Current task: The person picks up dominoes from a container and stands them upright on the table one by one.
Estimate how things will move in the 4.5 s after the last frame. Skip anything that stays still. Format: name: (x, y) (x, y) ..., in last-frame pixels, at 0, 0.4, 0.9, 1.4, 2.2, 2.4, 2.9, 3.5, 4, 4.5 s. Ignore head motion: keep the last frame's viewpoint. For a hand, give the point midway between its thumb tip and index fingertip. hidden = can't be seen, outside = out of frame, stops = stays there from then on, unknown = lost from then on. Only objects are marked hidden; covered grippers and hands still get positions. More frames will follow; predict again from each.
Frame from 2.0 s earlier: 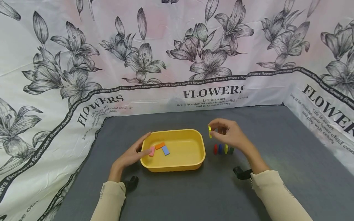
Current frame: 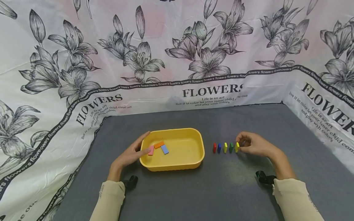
right hand: (239, 146) (240, 146) (240, 145) (241, 132) (198, 130) (186, 133) (171, 142) (167, 148) stops

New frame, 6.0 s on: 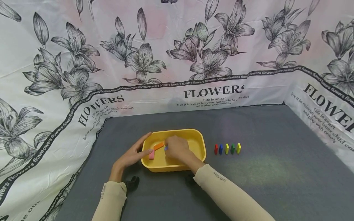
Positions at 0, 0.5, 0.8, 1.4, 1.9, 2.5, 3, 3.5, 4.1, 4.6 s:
light blue domino: (166, 148) (173, 143) (178, 137) (205, 126) (234, 127) (247, 135) (247, 142) (244, 147) stops
right hand: (170, 150) (176, 142) (181, 136) (207, 126) (235, 127) (247, 134) (248, 141) (246, 146) stops

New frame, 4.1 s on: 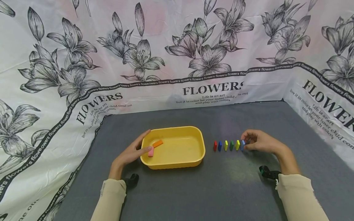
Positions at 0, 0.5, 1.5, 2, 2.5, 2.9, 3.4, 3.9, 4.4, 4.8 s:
right hand: (244, 145) (245, 143) (219, 133) (196, 133) (178, 138) (169, 142) (161, 146) (160, 143) stops

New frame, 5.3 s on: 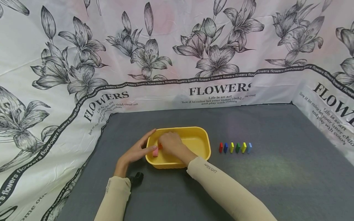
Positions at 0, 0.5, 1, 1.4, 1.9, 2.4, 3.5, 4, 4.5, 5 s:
orange domino: (160, 146) (166, 146) (180, 137) (197, 129) (217, 125) (239, 124) (256, 145) stops
right hand: (164, 146) (170, 145) (182, 137) (198, 129) (218, 126) (240, 124) (257, 145) (257, 147) (256, 148) (259, 146)

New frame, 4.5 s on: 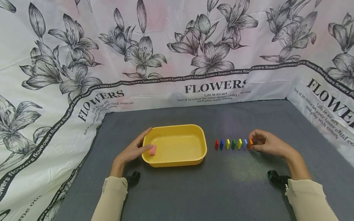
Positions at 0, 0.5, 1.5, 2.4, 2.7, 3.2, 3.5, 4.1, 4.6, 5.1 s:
pink domino: (153, 150) (153, 150) (153, 150) (153, 150) (153, 150) (153, 150) (152, 150) (153, 153) (154, 153) (161, 151)
right hand: (252, 145) (254, 143) (225, 130) (179, 145) (169, 149) (163, 151) (162, 151) (157, 152) (157, 153) (165, 151)

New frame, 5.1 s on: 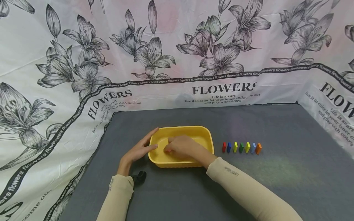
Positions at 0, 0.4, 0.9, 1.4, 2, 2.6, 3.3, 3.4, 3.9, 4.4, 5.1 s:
pink domino: (167, 152) (175, 148) (172, 149) (181, 144) (192, 137) (227, 128) (262, 132) (265, 133) (267, 142) (264, 148) (264, 149)
right hand: (171, 152) (176, 149) (173, 150) (180, 144) (193, 138) (228, 129) (262, 131) (267, 133) (268, 141) (267, 146) (266, 148)

